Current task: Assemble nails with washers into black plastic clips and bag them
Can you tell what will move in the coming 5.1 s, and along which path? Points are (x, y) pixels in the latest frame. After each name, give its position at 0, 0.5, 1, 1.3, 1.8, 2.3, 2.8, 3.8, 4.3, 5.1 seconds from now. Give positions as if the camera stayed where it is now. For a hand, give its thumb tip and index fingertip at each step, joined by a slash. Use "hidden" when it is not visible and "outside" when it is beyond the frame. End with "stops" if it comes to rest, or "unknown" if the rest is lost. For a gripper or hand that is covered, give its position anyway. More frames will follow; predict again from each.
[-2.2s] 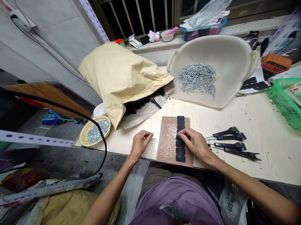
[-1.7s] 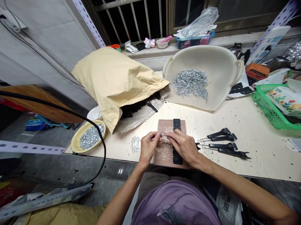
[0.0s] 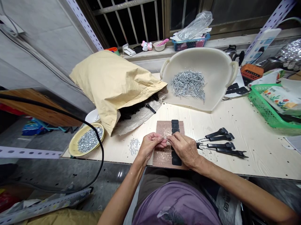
steel nail with washer: (166, 138) (167, 140) (168, 140) (167, 140) (166, 141) (167, 139) (173, 134) (179, 127) (179, 129) (177, 127)
left hand: (163, 137)/(162, 138) (164, 138)/(163, 140) (165, 138)/(164, 140) (165, 138)/(164, 140) (164, 138)/(163, 140) (164, 137)/(164, 139) (167, 133)/(168, 134) (172, 131)/(174, 126) (175, 128)/(175, 131) (173, 124)/(174, 129)
right hand: (171, 140)/(169, 140) (170, 141)/(169, 140) (171, 141)/(169, 141) (169, 142)/(168, 141) (166, 142)/(168, 144) (168, 140)/(170, 142) (181, 136)/(178, 135) (185, 127)/(186, 128) (185, 129)/(185, 131) (186, 130)/(181, 129)

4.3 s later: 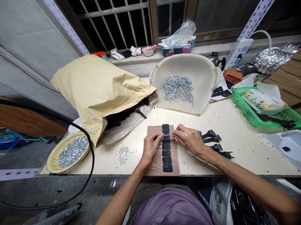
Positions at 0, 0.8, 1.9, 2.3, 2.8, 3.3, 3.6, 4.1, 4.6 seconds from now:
steel nail with washer: (168, 135) (166, 133) (166, 136) (167, 137) (167, 138) (171, 137) (172, 138) (174, 140) (170, 138)
left hand: (164, 135)/(165, 137) (162, 131)/(163, 136) (163, 135)/(162, 138) (163, 137)/(161, 140) (164, 138)/(163, 140) (164, 133)/(167, 138) (166, 134)/(169, 136) (134, 150)/(136, 147) (127, 153)/(130, 150)
right hand: (174, 135)/(175, 136) (175, 136)/(171, 135) (172, 137)/(173, 139) (173, 138)/(173, 139) (175, 139)/(173, 139) (177, 139)/(174, 138) (178, 139)/(175, 138) (181, 143)/(178, 142) (176, 141)/(176, 139)

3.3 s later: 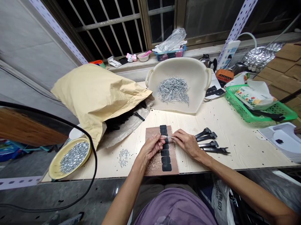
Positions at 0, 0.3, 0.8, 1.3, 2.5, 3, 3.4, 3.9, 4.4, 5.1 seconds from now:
steel nail with washer: (168, 137) (169, 138) (171, 140) (167, 138) (160, 144) (164, 143) (165, 141) (167, 141) (169, 130) (169, 127)
left hand: (161, 133)/(165, 138) (163, 134)/(166, 136) (134, 151)/(136, 149) (127, 155)/(130, 153) (156, 144)/(157, 145) (160, 142)/(160, 141) (161, 140)/(161, 139) (163, 141)/(163, 139) (163, 135)/(165, 134) (138, 136)/(139, 136)
right hand: (174, 138)/(171, 138) (175, 139)/(172, 138) (178, 142)/(176, 142) (173, 140)/(173, 139) (168, 148)/(164, 145) (170, 145)/(169, 144) (170, 143)/(171, 144) (171, 142)/(171, 144) (172, 131)/(173, 131) (173, 136)/(173, 141)

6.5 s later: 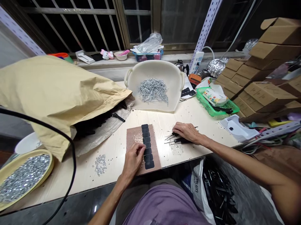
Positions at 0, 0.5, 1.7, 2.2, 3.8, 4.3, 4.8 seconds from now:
left hand: (145, 148)/(146, 148) (146, 150)/(146, 150) (146, 152)/(147, 152) (109, 158)/(112, 158) (69, 115)/(68, 114) (87, 118)/(84, 116) (91, 120)/(88, 115)
right hand: (174, 130)/(174, 132) (180, 143)/(177, 137) (237, 164)/(235, 151) (134, 131)/(134, 132) unknown

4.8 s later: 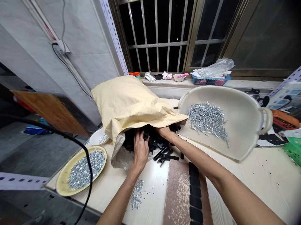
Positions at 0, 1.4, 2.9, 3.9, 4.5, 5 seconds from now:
bunch of black plastic clips: hidden (144, 170) (161, 173) (173, 151) (168, 149) (179, 152)
steel nail: hidden hidden hidden hidden (207, 133) (195, 147)
left hand: (148, 137)/(146, 130) (151, 163)/(153, 161) (160, 162)/(163, 161) (184, 157)/(181, 152) (181, 155)/(176, 148) (190, 160)/(185, 153)
right hand: (154, 128)/(151, 123) (167, 157)/(165, 155) (170, 171)/(164, 166) (193, 147)/(187, 144) (210, 134)/(210, 122) (203, 148)/(198, 142)

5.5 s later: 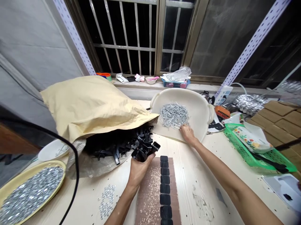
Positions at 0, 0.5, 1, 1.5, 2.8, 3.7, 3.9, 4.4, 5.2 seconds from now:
bunch of black plastic clips: (145, 151) (149, 153) (142, 147) (135, 148) (140, 149) (143, 152) (152, 154) (152, 152) (136, 146)
steel nail: (178, 128) (163, 145) hidden hidden hidden hidden hidden hidden hidden
steel nail: hidden hidden hidden hidden hidden (178, 129) (164, 135) (152, 143) hidden
left hand: (154, 154)/(149, 149) (157, 158)/(153, 151) (152, 154)/(150, 150) (146, 153)/(142, 148) (151, 156)/(145, 150) (150, 159)/(146, 153) (158, 162)/(154, 155) (157, 160)/(154, 153) (140, 155)/(135, 153)
right hand: (182, 129)/(181, 130) (171, 144)/(165, 144) (180, 124)/(179, 128) (180, 131)/(178, 130) (179, 126)/(177, 127) (182, 129)/(177, 116) (174, 129)/(170, 117) (160, 143)/(154, 132) (182, 129)/(181, 130)

